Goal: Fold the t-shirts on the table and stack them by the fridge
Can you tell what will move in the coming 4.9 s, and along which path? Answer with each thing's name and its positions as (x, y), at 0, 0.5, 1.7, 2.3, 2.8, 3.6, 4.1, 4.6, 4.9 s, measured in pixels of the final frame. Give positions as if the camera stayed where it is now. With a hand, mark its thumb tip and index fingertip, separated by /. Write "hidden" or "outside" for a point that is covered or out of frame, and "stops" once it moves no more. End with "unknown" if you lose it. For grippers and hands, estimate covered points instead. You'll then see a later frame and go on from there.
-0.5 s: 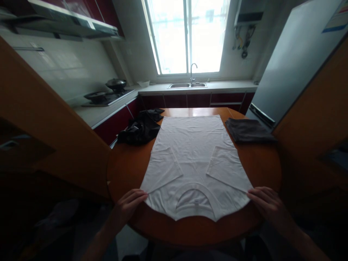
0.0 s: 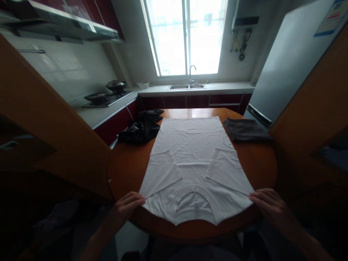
white t-shirt: (194, 162) (195, 166) (193, 147) stops
left hand: (139, 204)/(146, 204) (134, 194)/(136, 192) (157, 143)/(155, 143) (177, 146)/(178, 142) (190, 150)/(188, 143) (194, 154)/(193, 145) (195, 160)/(195, 150) (162, 163)/(162, 155) (159, 171)/(161, 162)
right hand: (256, 203)/(248, 200) (261, 185)/(255, 184) (228, 141)/(228, 141) (212, 142)/(212, 140) (197, 148)/(199, 140) (217, 149)/(219, 142) (212, 157)/(213, 149) (229, 158)/(230, 150) (230, 163)/(229, 156)

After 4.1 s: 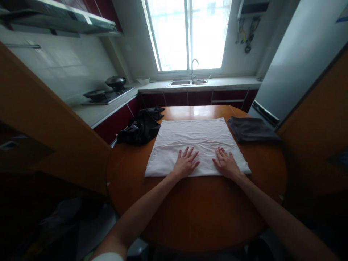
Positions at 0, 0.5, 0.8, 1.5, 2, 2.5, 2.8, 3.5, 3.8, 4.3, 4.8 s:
white t-shirt: (196, 146) (196, 146) (196, 146) (196, 149) (195, 166) (195, 168) (195, 168) (195, 168) (193, 169) (198, 172) (194, 171)
left hand: (197, 162)/(197, 152) (163, 165)/(162, 156) (160, 175)/(161, 164) (146, 177)/(151, 175) (143, 191)/(148, 182) (193, 177)/(193, 164) (171, 170)/(172, 161) (134, 185)/(134, 182) (133, 201)/(132, 203) (131, 206)/(133, 206) (139, 201)/(138, 185)
right hand: (215, 159)/(216, 150) (233, 161)/(234, 152) (236, 167)/(233, 159) (248, 175)/(244, 174) (244, 187)/(240, 183) (201, 172)/(202, 160) (225, 170)/(225, 160) (283, 182)/(278, 177) (264, 202)/(264, 207) unknown

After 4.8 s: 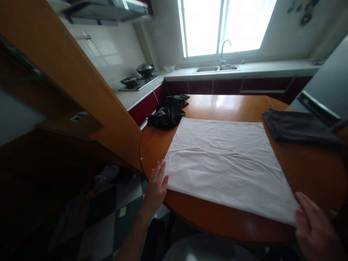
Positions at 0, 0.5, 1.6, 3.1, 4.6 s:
white t-shirt: (224, 162) (224, 162) (214, 160) (224, 178) (222, 177)
left hand: (167, 176)/(166, 162) (168, 160)/(166, 149) (184, 116)/(183, 116) (154, 178)/(157, 177) (156, 187)/(161, 183)
right hand: (293, 218)/(296, 196) (288, 184)/(292, 170) (257, 123)/(254, 122) (311, 215)/(303, 213) (304, 226)/(299, 222)

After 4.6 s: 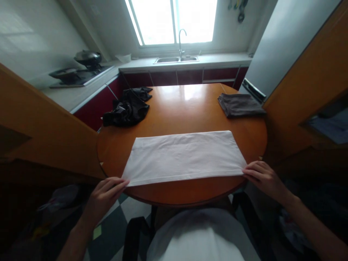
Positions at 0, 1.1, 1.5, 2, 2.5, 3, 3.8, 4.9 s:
white t-shirt: (185, 157) (185, 156) (184, 178) (182, 152) (181, 142) stops
left hand: (124, 188)/(129, 183) (118, 182)/(122, 178) (70, 158)/(69, 148) (138, 134)/(137, 136) (164, 126)/(163, 120) (184, 136)/(183, 128) (184, 135)/(183, 126) (187, 148)/(189, 138)
right hand: (245, 174)/(242, 173) (252, 170)/(246, 168) (286, 138)/(283, 137) (222, 125)/(221, 125) (200, 121)/(201, 115) (190, 133)/(193, 124) (189, 134)/(191, 125) (207, 126)/(212, 121)

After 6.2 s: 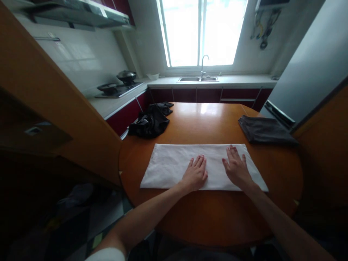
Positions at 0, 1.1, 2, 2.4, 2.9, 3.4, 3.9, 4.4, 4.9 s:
white t-shirt: (202, 167) (202, 167) (202, 167) (202, 167) (202, 167) (202, 165) (202, 164) (223, 168) (221, 166)
left hand: (207, 172)/(207, 159) (159, 153)/(157, 145) (154, 168)/(151, 159) (153, 166)/(150, 159) unknown
right hand: (225, 158)/(227, 147) (216, 154)/(219, 146) (216, 154)/(218, 146) (215, 153)/(218, 144) (215, 153)/(218, 143) (215, 153)/(217, 144) (216, 151)/(216, 143) (213, 150)/(206, 154) (210, 156)/(207, 154)

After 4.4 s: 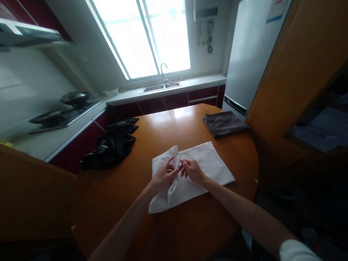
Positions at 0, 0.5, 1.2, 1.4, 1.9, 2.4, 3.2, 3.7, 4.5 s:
white t-shirt: (190, 178) (189, 175) (198, 170) stops
left hand: (179, 169)/(174, 157) (171, 167)/(172, 159) (179, 173)/(183, 168) (179, 174)/(184, 167) (182, 175)/(185, 167) (182, 175)/(186, 166) (188, 161)/(186, 151) (199, 172)/(197, 158) (188, 160)/(186, 151)
right hand: (180, 161)/(176, 167) (180, 167)/(178, 165) (213, 155)/(211, 150) (214, 152)/(212, 148) (218, 153)/(215, 149) (203, 151)/(203, 143) (201, 154)/(204, 143) unknown

